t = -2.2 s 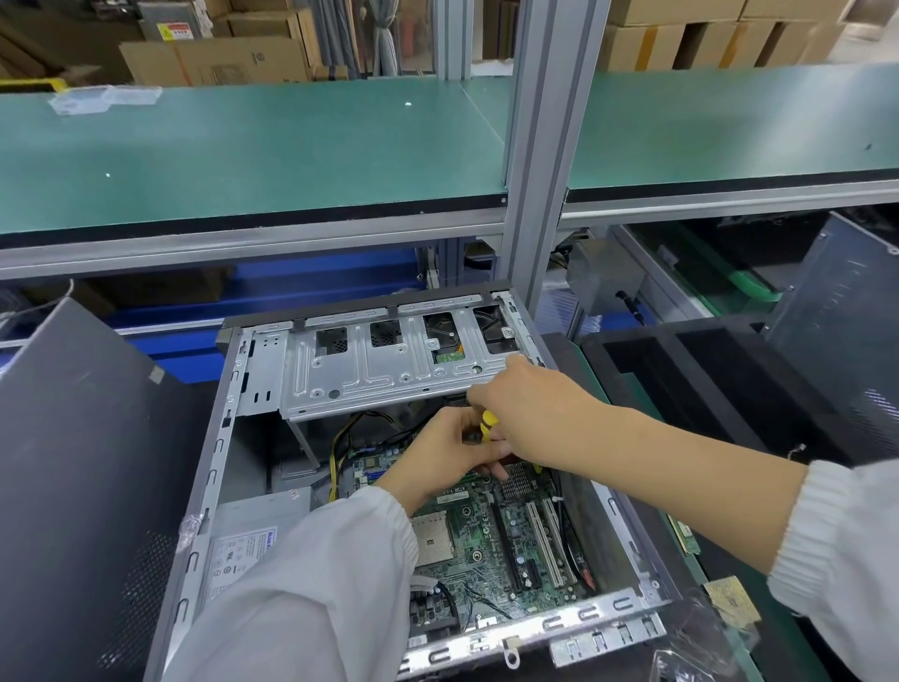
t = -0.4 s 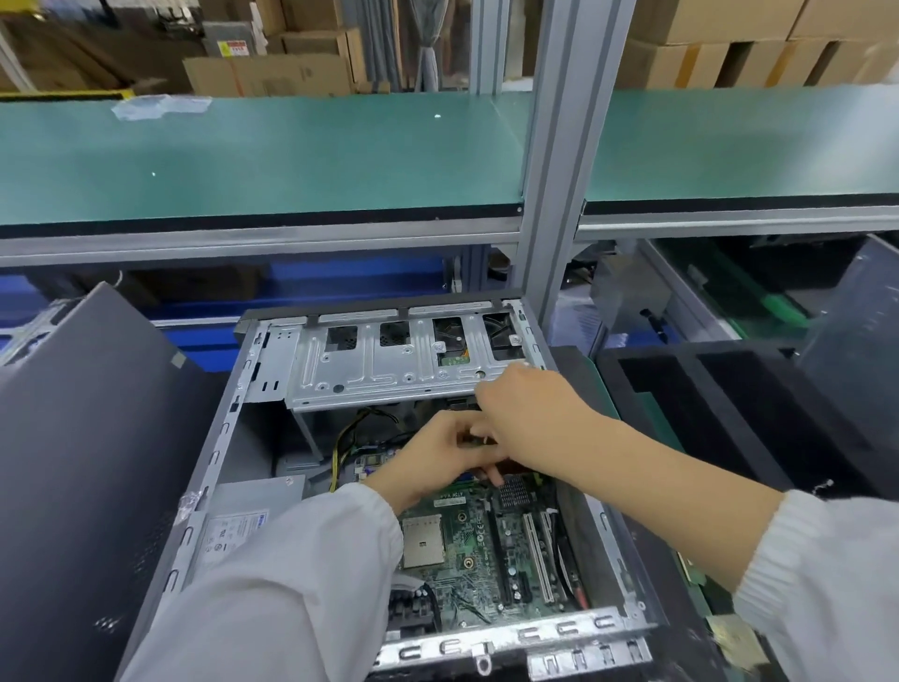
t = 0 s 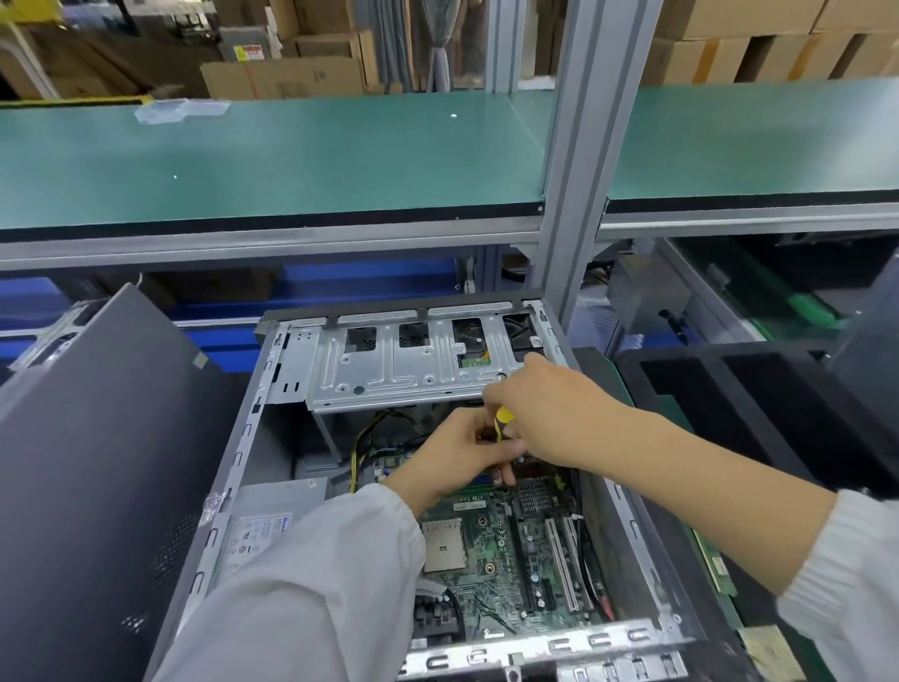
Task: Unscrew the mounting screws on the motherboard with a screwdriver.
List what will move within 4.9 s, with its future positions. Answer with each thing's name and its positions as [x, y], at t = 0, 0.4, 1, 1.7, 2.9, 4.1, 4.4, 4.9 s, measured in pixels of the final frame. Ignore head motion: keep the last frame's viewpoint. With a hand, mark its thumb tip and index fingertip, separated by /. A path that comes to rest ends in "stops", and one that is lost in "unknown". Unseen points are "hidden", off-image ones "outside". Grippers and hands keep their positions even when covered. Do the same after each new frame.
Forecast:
yellow and black screwdriver: [503, 422] [513, 422] [511, 425] [510, 422] [513, 425] [377, 394] [403, 417] [410, 424]
left hand: [522, 445]/[523, 448] [526, 450]/[530, 450] [528, 451]/[528, 451] [524, 453]/[527, 453] [525, 451]/[527, 448] [370, 368]/[390, 369] [410, 404]/[420, 405] [421, 413]/[429, 417]
right hand: [495, 418]/[493, 401] [494, 421]/[510, 404] [493, 426]/[501, 402] [484, 426]/[503, 402] [505, 432]/[488, 411] [508, 456]/[503, 464] [522, 469]/[512, 467] [515, 485]/[513, 483]

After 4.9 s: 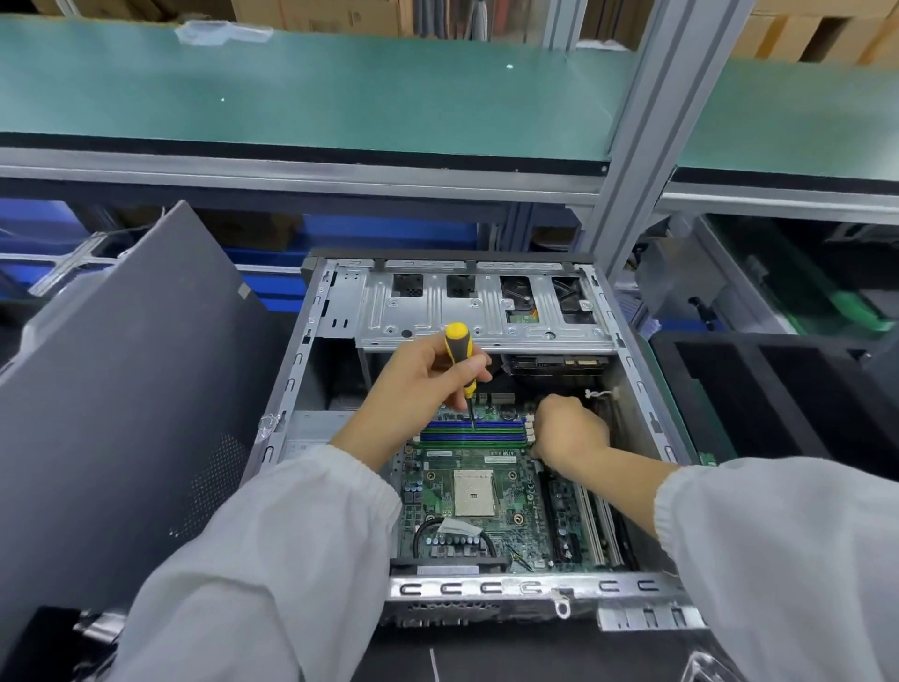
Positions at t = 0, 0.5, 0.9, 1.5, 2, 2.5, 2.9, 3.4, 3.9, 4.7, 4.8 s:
yellow and black screwdriver: [464, 368] [466, 369] [467, 369] [467, 370] [467, 370] [524, 365] [615, 378] [618, 396] [604, 396] stops
left hand: [477, 358]/[482, 363] [479, 357]/[485, 362] [481, 359]/[487, 363] [481, 360]/[486, 364] [482, 359]/[488, 364] [543, 387]/[542, 392] [622, 400]/[627, 393] [593, 430]/[593, 425] [537, 392]/[530, 403] [548, 396]/[546, 410] [549, 396]/[546, 410]
right hand: [548, 444]/[546, 442] [557, 435]/[546, 431] [554, 435]/[549, 432] [548, 444]/[552, 443] [545, 424]/[548, 421] [532, 354]/[553, 374] [610, 361]/[619, 354] [598, 377]/[627, 362] [591, 386]/[615, 372] stops

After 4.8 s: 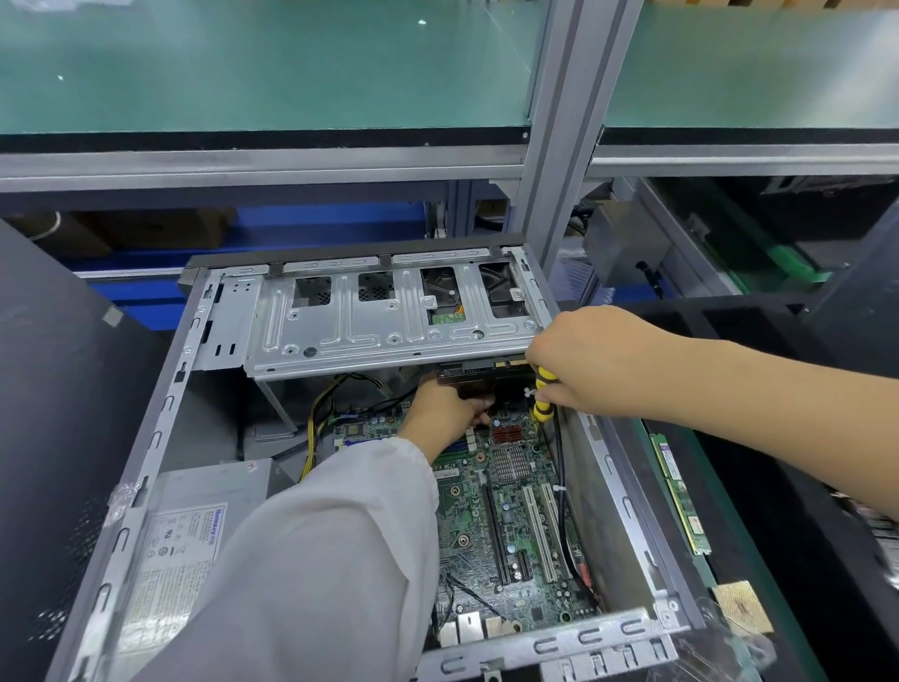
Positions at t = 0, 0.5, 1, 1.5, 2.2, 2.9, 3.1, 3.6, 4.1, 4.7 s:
left hand: [489, 397]/[486, 412] [486, 398]/[484, 410] [484, 398]/[485, 411] [489, 397]/[484, 410] [495, 471]/[517, 412] [497, 464]/[518, 406] stops
right hand: [528, 386]/[554, 368] [516, 393]/[568, 374] [532, 400]/[551, 379] [518, 408]/[538, 387] [531, 381]/[533, 369] [529, 381]/[536, 368] [528, 380]/[533, 365] [527, 383]/[533, 364] [529, 385]/[536, 367] [521, 389]/[540, 370]

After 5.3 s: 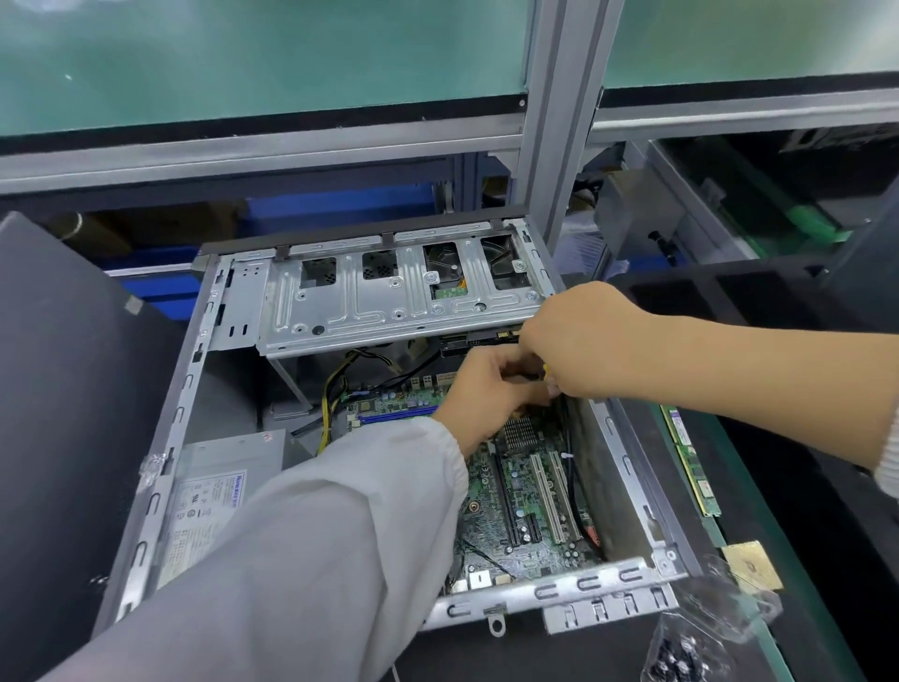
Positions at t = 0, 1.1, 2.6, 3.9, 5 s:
yellow and black screwdriver: [545, 373] [550, 351] [541, 360] [543, 356] [536, 361]
right hand: [549, 352]/[545, 354] [523, 350]/[536, 332] [539, 367]/[521, 341] [522, 350]/[525, 333] [534, 351]/[506, 335]

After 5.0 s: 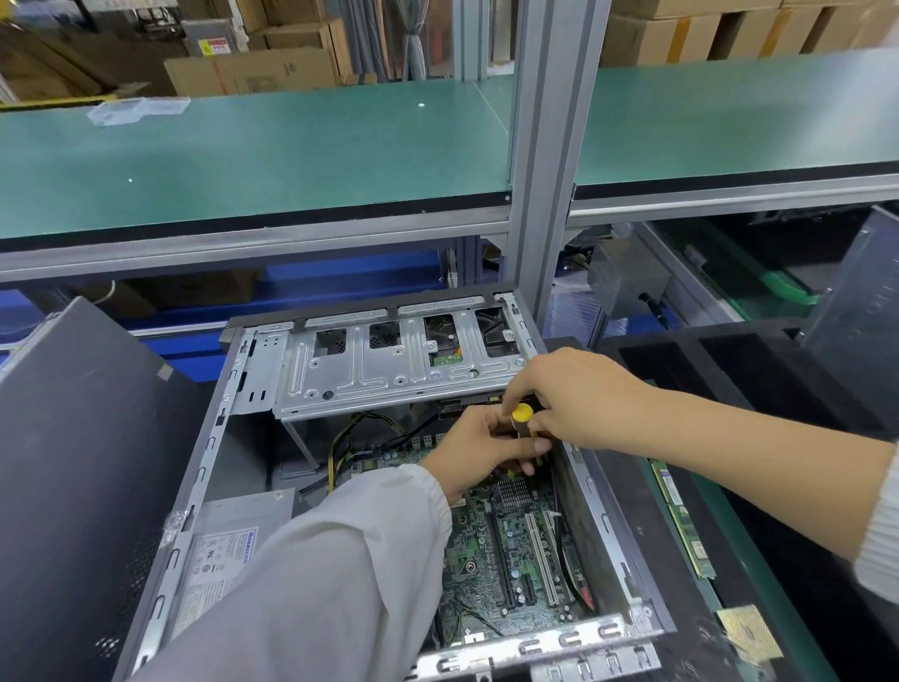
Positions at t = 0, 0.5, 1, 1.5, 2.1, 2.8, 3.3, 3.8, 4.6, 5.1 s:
yellow and black screwdriver: [523, 422] [523, 415] [527, 415] [519, 417] [490, 423] [367, 376] [354, 375] [483, 467] [504, 535] [507, 550]
left hand: [546, 449]/[546, 439] [547, 449]/[547, 442] [546, 449]/[548, 441] [542, 453]/[539, 442] [515, 439]/[524, 431] [346, 348]/[375, 346] [358, 354]/[374, 360] [513, 519]/[509, 518] [518, 586]/[526, 544] [519, 601]/[514, 559]
right hand: [520, 413]/[495, 398] [497, 414]/[516, 387] [505, 417]/[503, 393] [509, 419]/[510, 399] [495, 386]/[495, 362] [465, 410]/[460, 463] [473, 478]/[450, 483] [454, 491]/[481, 457] [487, 544]/[497, 536] [489, 553]/[489, 538]

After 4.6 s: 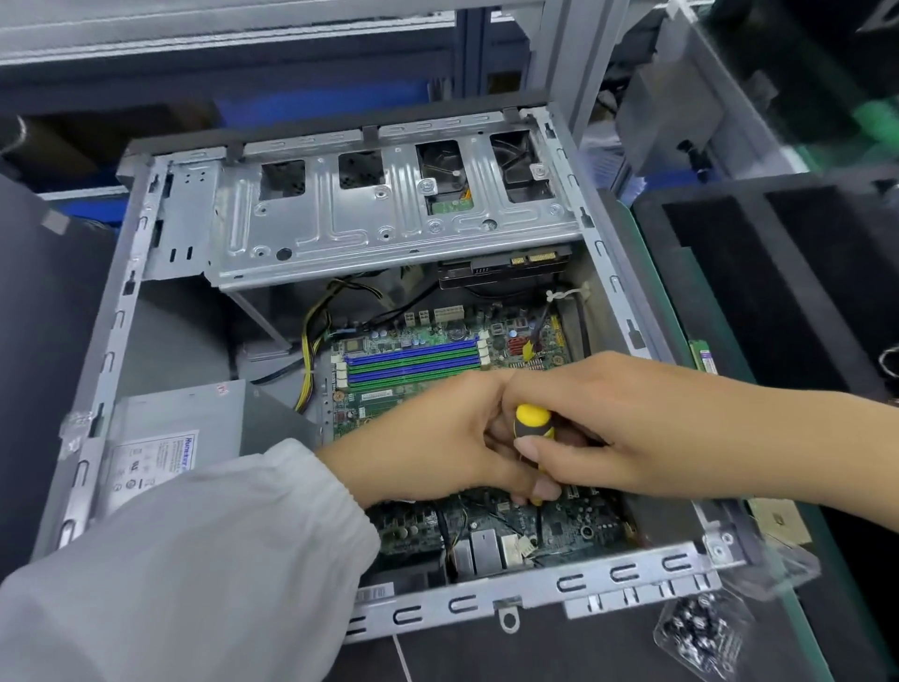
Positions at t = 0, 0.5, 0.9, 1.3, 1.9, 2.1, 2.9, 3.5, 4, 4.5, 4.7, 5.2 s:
yellow and black screwdriver: [532, 436] [532, 451] [535, 468] [534, 467] [536, 483] [548, 486] [536, 498] [555, 502] [533, 489] [547, 512] [563, 515] [563, 508]
left hand: [545, 493]/[561, 447] [541, 505]/[538, 458] [479, 504]/[489, 512] [483, 513]/[472, 510] [515, 514]/[507, 492] [547, 526]/[557, 503] [556, 540]/[533, 520] [548, 534]/[604, 497] [547, 518]/[547, 508] [540, 523]/[556, 520] [550, 537]/[576, 536] [572, 530]/[635, 568]
right hand: [512, 451]/[524, 439] [516, 464]/[511, 438] [518, 466]/[515, 437] [518, 468]/[515, 440] [516, 494]/[532, 470] [529, 512]/[525, 486] [529, 507]/[557, 493] [549, 567]/[497, 460] [553, 533]/[608, 516] [528, 556]/[539, 486] [551, 517]/[542, 474] [537, 523]/[542, 467]

